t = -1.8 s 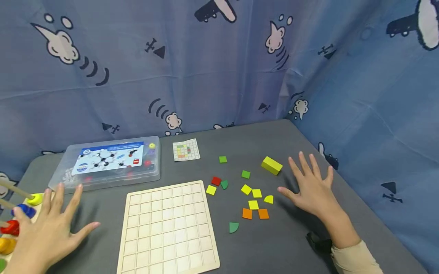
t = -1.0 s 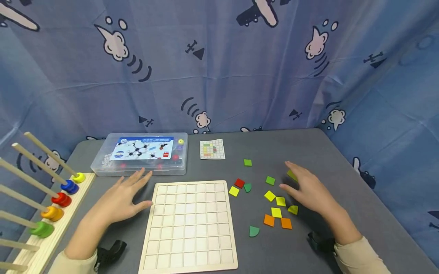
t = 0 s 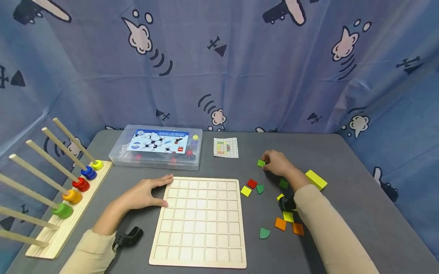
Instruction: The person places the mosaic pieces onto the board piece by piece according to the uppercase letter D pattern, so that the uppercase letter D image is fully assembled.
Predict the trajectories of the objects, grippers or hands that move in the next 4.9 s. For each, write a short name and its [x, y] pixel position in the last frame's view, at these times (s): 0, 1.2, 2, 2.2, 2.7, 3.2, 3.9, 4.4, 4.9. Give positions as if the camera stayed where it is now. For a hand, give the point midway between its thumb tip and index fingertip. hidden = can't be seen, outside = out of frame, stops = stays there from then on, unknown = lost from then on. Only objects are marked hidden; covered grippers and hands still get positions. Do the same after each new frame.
light green square tile: [261, 163] [186, 192] [182, 193] stops
light green square tile: [283, 183] [283, 183] [283, 183] [283, 183] [283, 183] [283, 183] [284, 184] [275, 183] [256, 189]
right hand: [269, 164] [194, 192] [196, 195] [207, 196] [261, 187] [287, 182] [292, 186] [283, 184] [264, 191]

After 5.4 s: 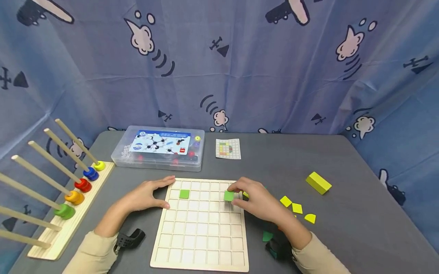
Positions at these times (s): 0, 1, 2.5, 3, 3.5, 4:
light green square tile: [228, 196] [194, 194] stops
yellow square tile: [246, 194] [246, 194] [248, 194] [251, 195] [242, 193] [213, 195]
right hand: [236, 197] [203, 194] [254, 192] [258, 196] [249, 195] [222, 195]

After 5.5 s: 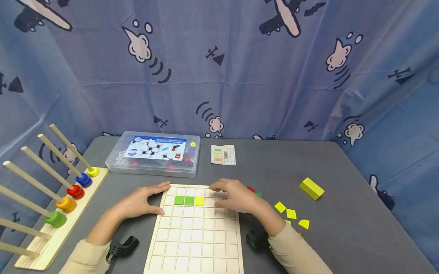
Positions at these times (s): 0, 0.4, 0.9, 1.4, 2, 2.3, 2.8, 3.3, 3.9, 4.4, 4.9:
dark green quarter-circle tile: [259, 194] [259, 194] [257, 196] [258, 196] [258, 195] [257, 191] [256, 193] [243, 196] [215, 211] [209, 212] [209, 212]
right hand: [220, 196] [248, 190] [263, 192] [263, 198] [262, 197] [265, 190] [261, 188] [249, 194] [221, 207] [213, 209] [212, 209]

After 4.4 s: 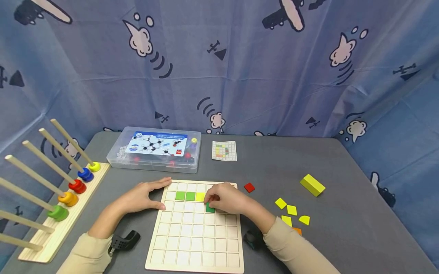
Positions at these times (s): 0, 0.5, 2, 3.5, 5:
red square tile: [250, 187] [250, 187] [250, 190] [217, 213] [209, 218]
right hand: [214, 205] [213, 205] [257, 190] [224, 214] [236, 217]

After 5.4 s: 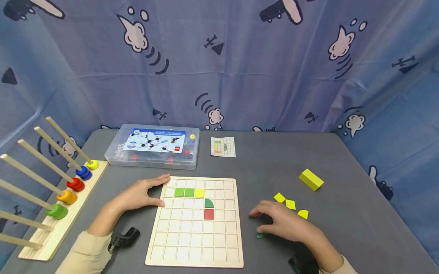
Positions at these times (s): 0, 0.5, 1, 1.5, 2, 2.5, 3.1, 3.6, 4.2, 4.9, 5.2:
dark green quarter-circle tile: [259, 234] [260, 232] [255, 228] [234, 224] [212, 225] [208, 225] stops
right hand: [260, 224] [265, 233] [260, 229] [239, 226] [217, 225] [214, 224] [214, 224] [221, 218] [261, 211] [306, 211] [307, 211]

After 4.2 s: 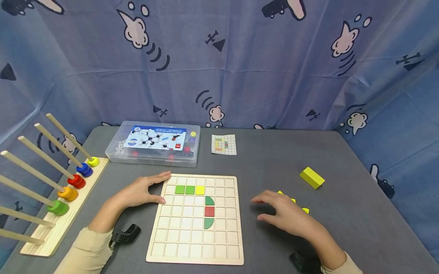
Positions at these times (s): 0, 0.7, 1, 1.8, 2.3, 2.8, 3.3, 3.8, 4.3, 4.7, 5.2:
yellow quarter-circle tile: [306, 210] [306, 210] [304, 212] [309, 214] [298, 210] [269, 217] [230, 225] [202, 233] [196, 233] stops
right hand: [262, 210] [307, 210] [308, 210] [309, 214] [302, 208] [274, 217] [236, 226] [208, 234] [203, 235] [202, 235] [212, 224]

